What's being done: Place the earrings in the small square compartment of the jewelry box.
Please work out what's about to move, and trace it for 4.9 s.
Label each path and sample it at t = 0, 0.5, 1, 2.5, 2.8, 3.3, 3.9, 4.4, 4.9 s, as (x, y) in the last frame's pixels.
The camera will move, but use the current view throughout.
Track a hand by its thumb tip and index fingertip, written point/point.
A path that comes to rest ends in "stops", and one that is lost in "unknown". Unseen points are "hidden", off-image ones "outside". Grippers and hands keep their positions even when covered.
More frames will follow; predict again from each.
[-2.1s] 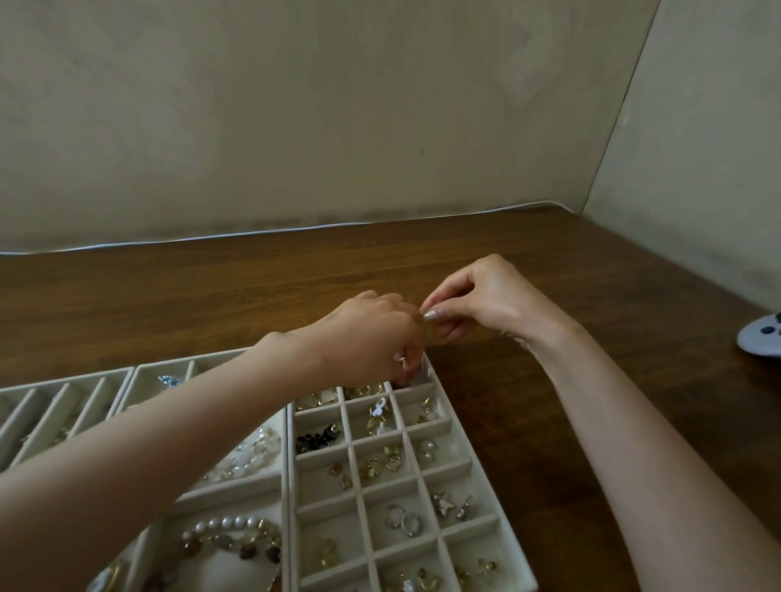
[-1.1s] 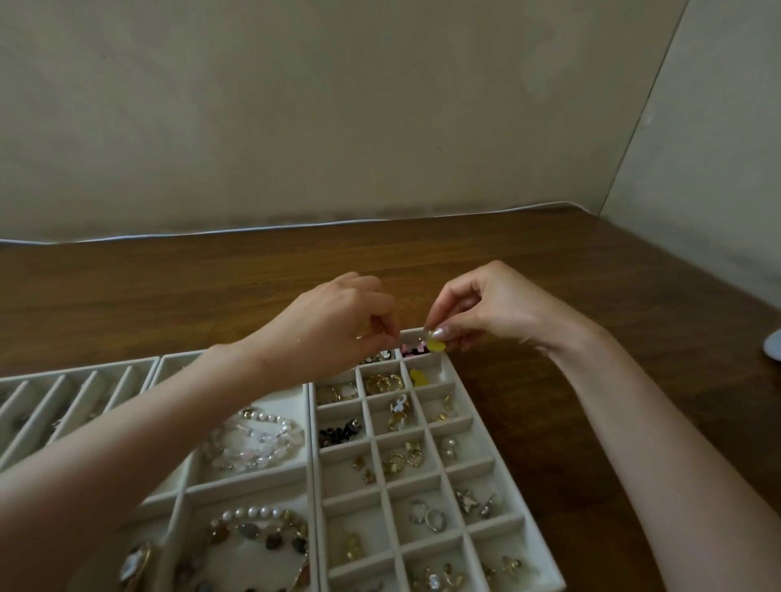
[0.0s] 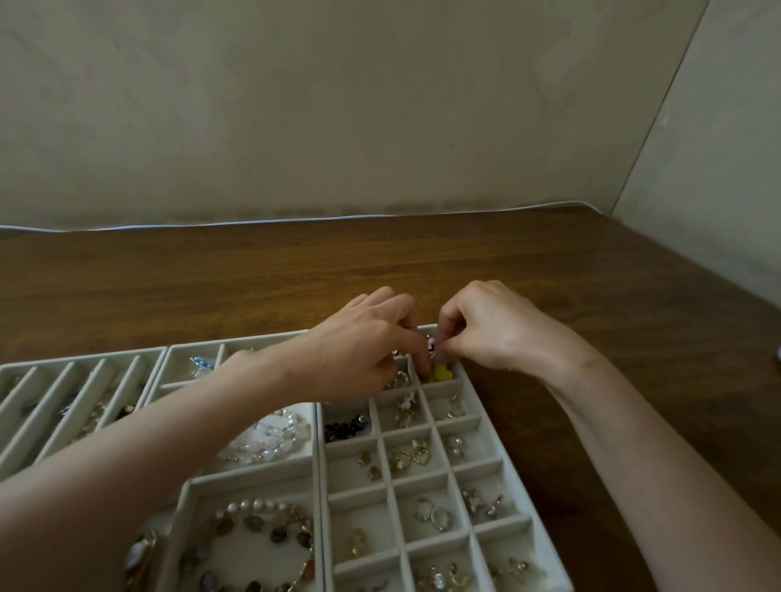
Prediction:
black cat earring: (355, 425) (355, 425) (355, 425) (342, 385) (339, 384) (321, 372) (329, 375) (362, 418) (394, 396)
black cat earring: (334, 431) (334, 431) (334, 431) (334, 431) (334, 431) (345, 423) (358, 413) (381, 362) (397, 341)
left hand: (396, 356)/(439, 368) (358, 326)/(402, 336) (311, 349)/(357, 364) (339, 364)/(353, 346) (335, 373)/(345, 360) (333, 349)/(332, 354) (342, 358)/(342, 362) (361, 411)/(372, 399) (392, 390)/(395, 379)
right hand: (426, 351)/(427, 353) (426, 363)/(432, 358) (393, 350)/(391, 343) (339, 374)/(339, 374) (333, 370)/(333, 355) (320, 451)/(313, 432) (349, 428)/(339, 409) (372, 369)/(367, 356) (384, 345)/(383, 334)

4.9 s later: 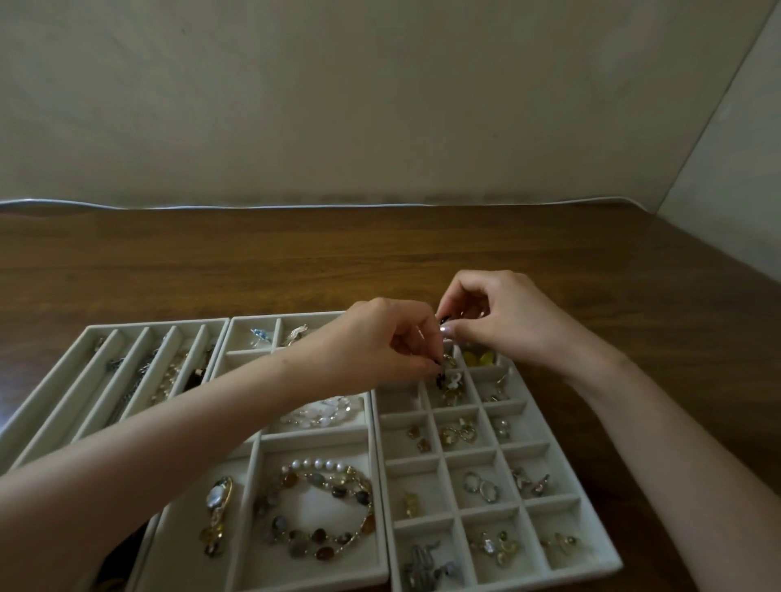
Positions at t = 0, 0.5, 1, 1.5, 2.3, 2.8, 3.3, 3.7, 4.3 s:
black cat earring: (441, 376) (423, 379) (413, 379) (429, 369) (423, 381) (411, 400) (403, 398) stops
left hand: (441, 370)/(446, 359) (426, 379)/(427, 370) (414, 383)/(412, 374) (438, 358)/(433, 353) (425, 379)/(421, 370) (413, 386)/(416, 386) (411, 378)/(418, 376) (417, 382)/(423, 375) (408, 384)/(426, 391)

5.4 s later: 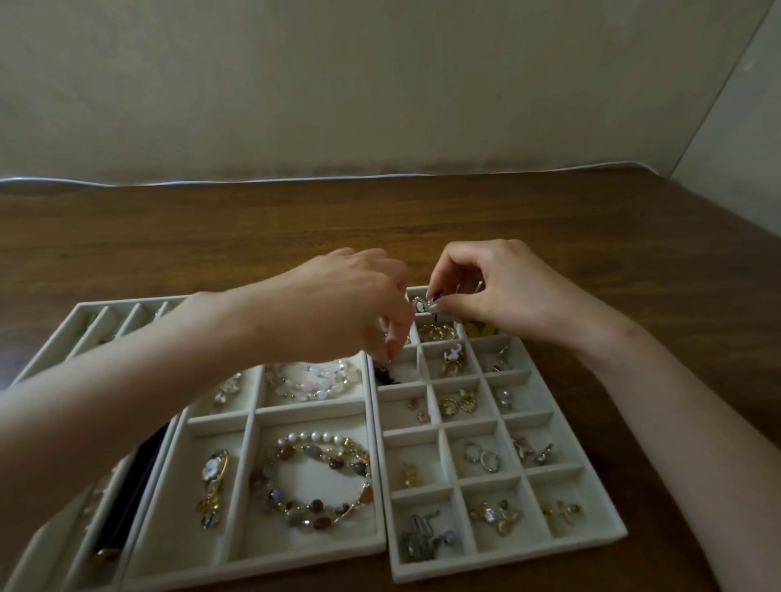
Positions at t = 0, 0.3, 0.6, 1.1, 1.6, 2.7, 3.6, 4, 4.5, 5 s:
black cat earring: (384, 376) (390, 373) (398, 347) (397, 379) (386, 354) (384, 374) stops
black cat earring: (437, 305) (438, 303) (437, 304) (437, 304) (436, 306) (435, 307) (414, 331) (398, 337) stops
left hand: (404, 356)/(414, 348) (412, 351)/(424, 352) (409, 328)/(411, 334) (413, 365)/(412, 358) (405, 337)/(407, 334) (397, 330)/(405, 333) (408, 361)/(406, 346) (380, 297)/(377, 296) (366, 322)/(398, 324) (367, 315)/(406, 321)
right hand: (426, 304)/(422, 291) (427, 301)/(422, 292) (426, 301)/(422, 290) (425, 303)/(422, 292) (425, 303)/(422, 292) (425, 304)/(419, 293) (427, 310)/(421, 302) (404, 332)/(394, 322) (399, 331)/(396, 332) (394, 334)/(393, 333)

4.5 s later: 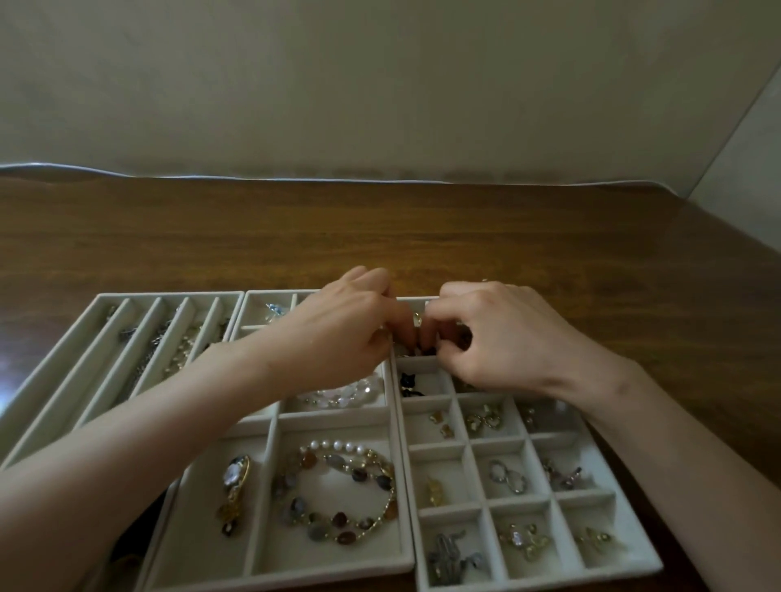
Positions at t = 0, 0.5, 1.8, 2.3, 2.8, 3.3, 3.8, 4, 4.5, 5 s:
black cat earring: (420, 348) (416, 349) (430, 312) (432, 322) (436, 352) (426, 385) stops
left hand: (389, 329)/(421, 333) (392, 323)/(430, 332) (425, 320)/(429, 299) (427, 320)/(423, 294) (420, 294)/(420, 294) (416, 289)/(417, 293) (416, 293)/(420, 296) (417, 294)/(419, 295) (414, 295)/(418, 298) (428, 328)/(425, 321)
right hand: (424, 341)/(421, 342) (419, 345)/(418, 343) (432, 308)/(432, 312) (438, 317)/(429, 293) (433, 358)/(428, 338) (413, 384)/(414, 370) (405, 378)/(416, 371) (402, 380)/(419, 372) (422, 371)/(428, 373) (440, 344)/(449, 335)

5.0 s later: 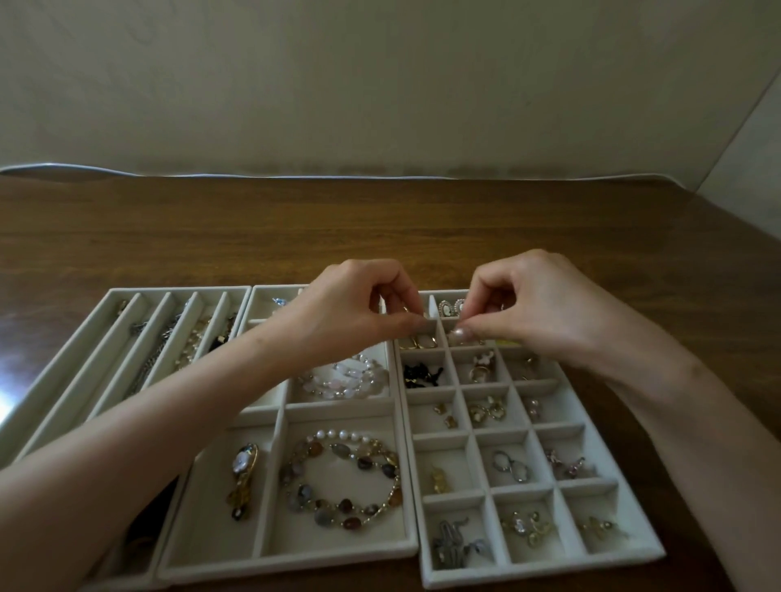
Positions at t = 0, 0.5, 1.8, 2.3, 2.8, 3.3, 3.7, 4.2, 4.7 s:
black cat earring: (431, 375) (429, 377) (437, 356) (435, 362) (433, 379) (436, 379) (436, 375) stops
white and gold earring: (482, 363) (482, 363) (482, 363) (482, 363) (482, 363) (482, 363) (482, 363) (484, 362) (490, 342)
left hand: (432, 320)/(429, 313) (427, 361)/(427, 321) (434, 342)/(437, 339) (437, 355)/(445, 349) (443, 369)/(451, 364) (442, 372)/(450, 362) (436, 367)/(449, 356) (441, 339)/(447, 335) (441, 349)/(486, 362)
right hand: (443, 336)/(452, 326) (413, 362)/(422, 363) (430, 348)/(434, 352) (447, 319)/(444, 327) (450, 285)/(447, 293) (453, 279)/(450, 287) (470, 340)/(468, 334) (473, 352)/(472, 349) (481, 337)/(480, 332)

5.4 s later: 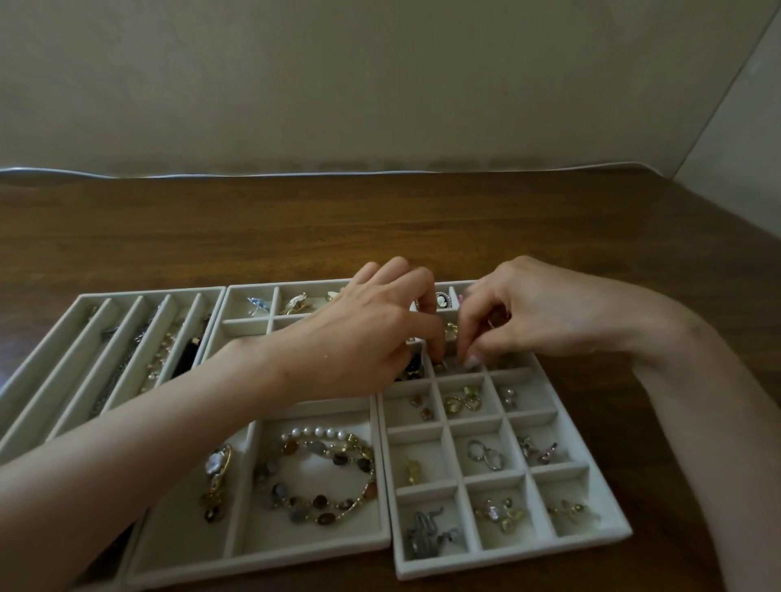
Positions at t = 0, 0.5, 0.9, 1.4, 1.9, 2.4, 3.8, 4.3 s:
left hand: (410, 339)/(438, 353) (410, 340)/(440, 355) (411, 338)/(446, 338) (441, 330)/(476, 333) (477, 300)/(487, 305) (459, 306)/(475, 310) stops
right hand: (458, 363)/(453, 365) (458, 346)/(438, 357) (470, 330)/(455, 339) (492, 358)/(479, 355) (473, 354)/(477, 346) (477, 353)/(465, 349) (475, 348)/(480, 345) (489, 347)/(489, 337)

